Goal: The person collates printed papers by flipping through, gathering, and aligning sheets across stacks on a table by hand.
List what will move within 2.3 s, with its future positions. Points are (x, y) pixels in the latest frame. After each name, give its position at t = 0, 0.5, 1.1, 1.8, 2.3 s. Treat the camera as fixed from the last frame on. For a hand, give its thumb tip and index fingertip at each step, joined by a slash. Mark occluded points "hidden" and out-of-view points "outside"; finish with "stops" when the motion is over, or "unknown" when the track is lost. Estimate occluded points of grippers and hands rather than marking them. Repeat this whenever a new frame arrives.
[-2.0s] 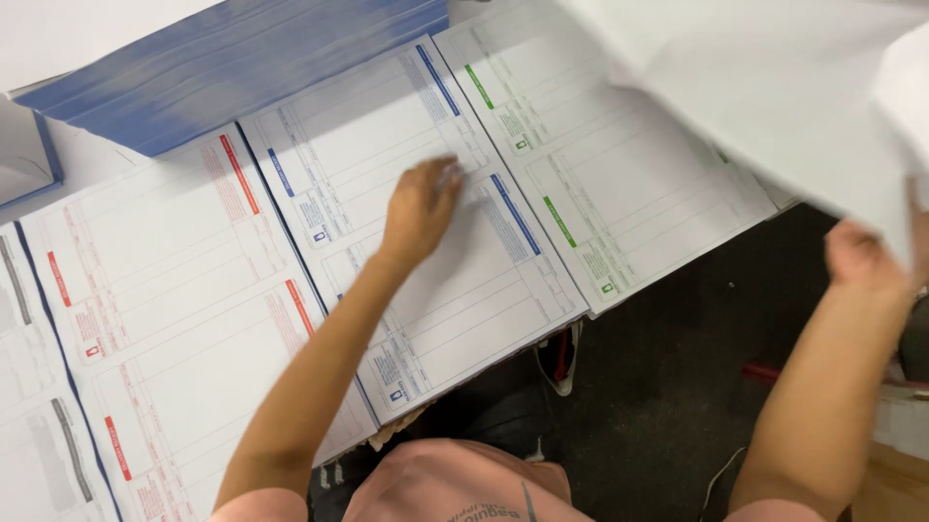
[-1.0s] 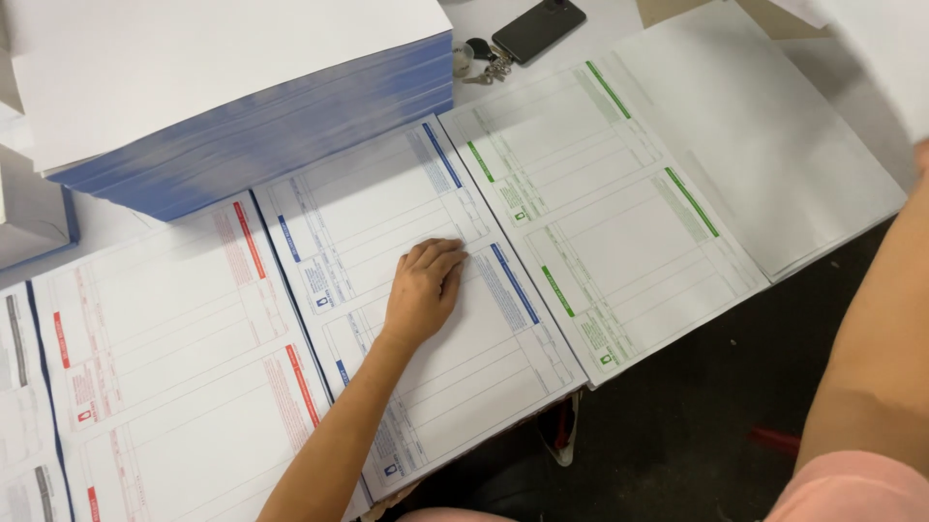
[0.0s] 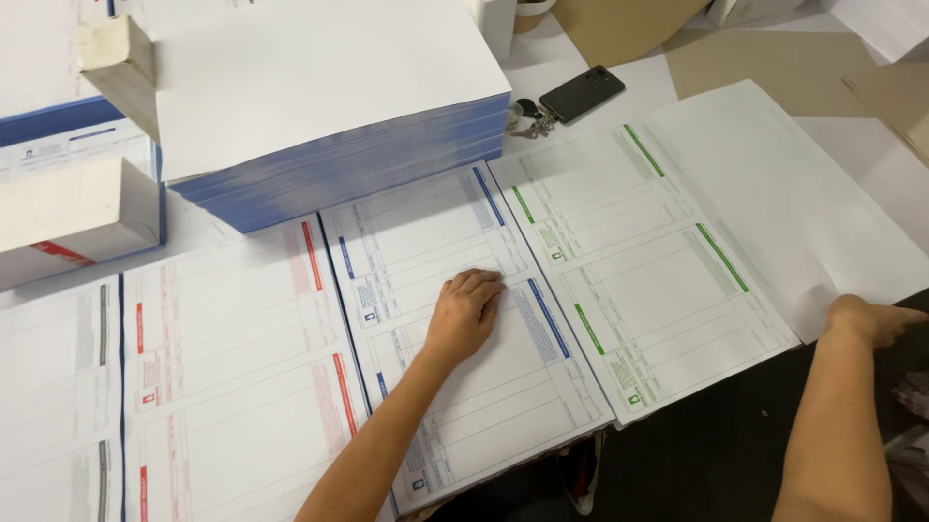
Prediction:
blank white sheet: (791, 203) (767, 212) stops
left hand: (495, 297)/(501, 287) (494, 295)/(492, 281) (402, 264)/(405, 245) (400, 273)/(400, 250) (398, 272)/(404, 259)
right hand: (851, 311)/(926, 314) (803, 252)/(857, 232) (422, 217)/(417, 208) (399, 213)/(397, 202) (389, 204)/(398, 178)

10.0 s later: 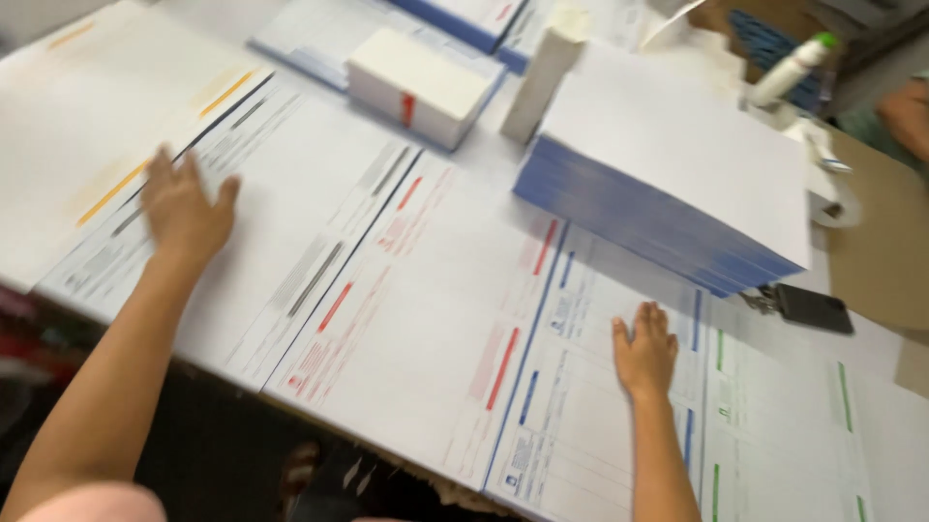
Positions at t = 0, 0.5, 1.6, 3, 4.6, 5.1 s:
set of forms with orange-printed top sheet: (102, 130) (102, 130) (102, 130) (102, 130) (77, 133) (52, 101)
left hand: (239, 182)/(191, 153) (431, 158)/(404, 111) (489, 239)/(481, 208) (491, 236)/(484, 209) outside (24, 186)/(19, 190)

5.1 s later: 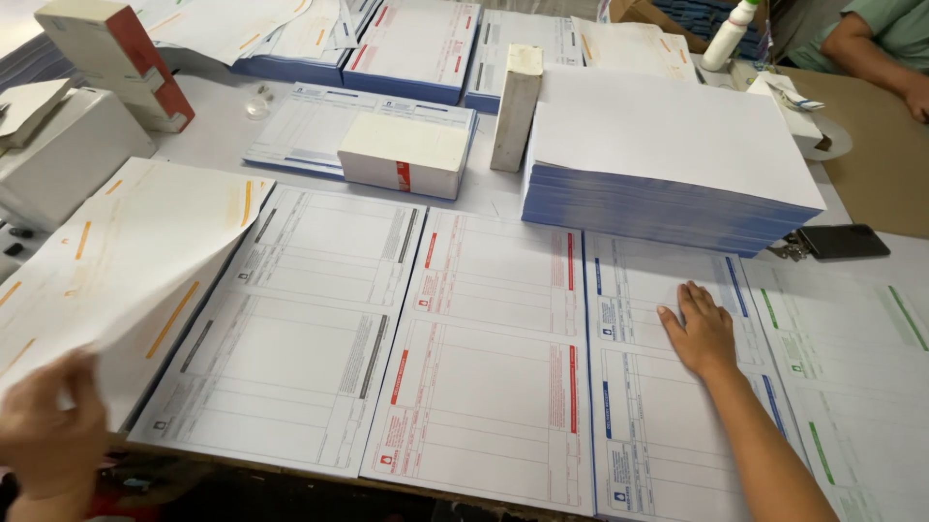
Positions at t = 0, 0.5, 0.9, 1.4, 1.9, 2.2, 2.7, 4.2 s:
set of forms with orange-printed top sheet: (123, 283) (242, 339) (255, 357) (279, 346) (481, 336) (486, 346) (497, 340) (716, 388)
left hand: (94, 362)/(91, 367) (292, 468)/(293, 458) (296, 496)/(295, 486) (267, 456)/(263, 452) (501, 489)/(515, 463) (515, 509)/(519, 494) (499, 473)/(495, 470) outside
right hand: (661, 310)/(683, 286) (666, 309)/(688, 285) (667, 309)/(688, 284) (665, 307)/(686, 284) (660, 307)/(682, 286) (655, 308)/(677, 286) (654, 310)/(676, 290) (727, 508)/(699, 484)

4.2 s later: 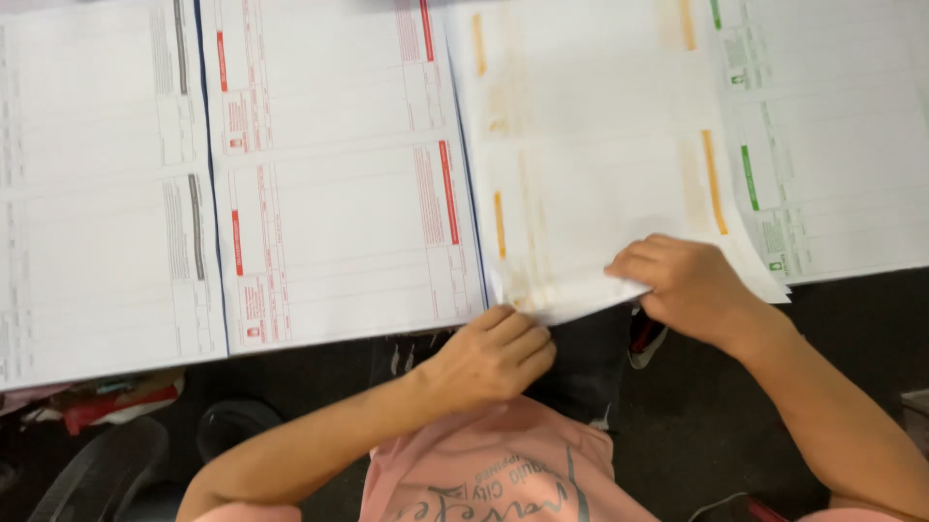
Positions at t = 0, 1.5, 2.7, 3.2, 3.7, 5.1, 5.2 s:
set of forms with orange-printed top sheet: (610, 152) hidden hidden (653, 127) hidden (850, 164) (841, 162)
set of forms with orange-printed top sheet: outside outside (101, 269) (74, 262) (307, 191) (284, 151) (296, 152)
left hand: (538, 362)/(553, 343) outside (171, 371)/(162, 354) (77, 363)/(68, 359) (385, 321)/(399, 294) (418, 258)/(412, 244) (435, 258)/(449, 234)

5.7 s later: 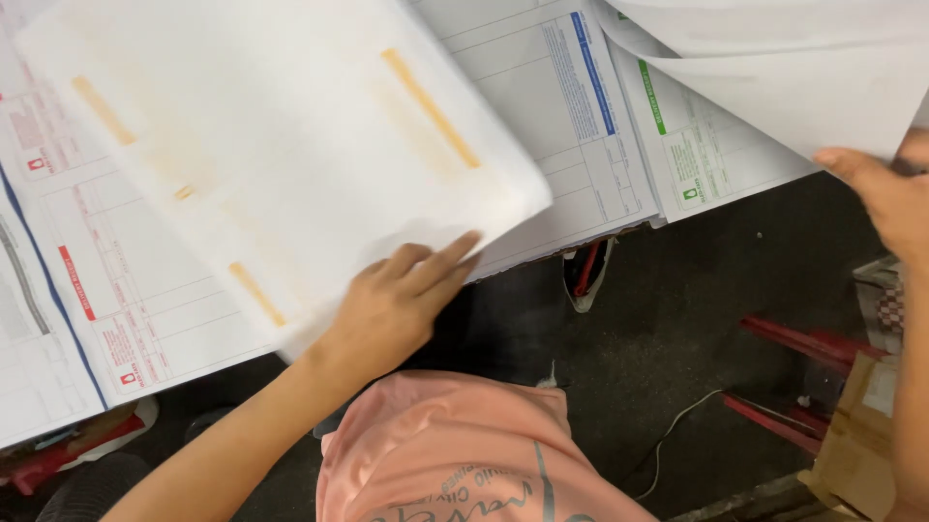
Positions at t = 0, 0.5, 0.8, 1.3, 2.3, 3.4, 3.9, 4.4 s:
set of forms with orange-printed top sheet: (806, 58) (672, 87) (547, 113) (455, 90) hidden hidden (530, 23) (554, 22)
set of forms with orange-printed top sheet: (290, 145) (424, 111) (373, 137) hidden hidden hidden hidden hidden
left hand: (424, 299)/(467, 254) (497, 279)/(519, 253) (499, 283)/(505, 259) (508, 320)/(511, 306) outside (51, 434)/(13, 403) outside (58, 335)/(53, 335)

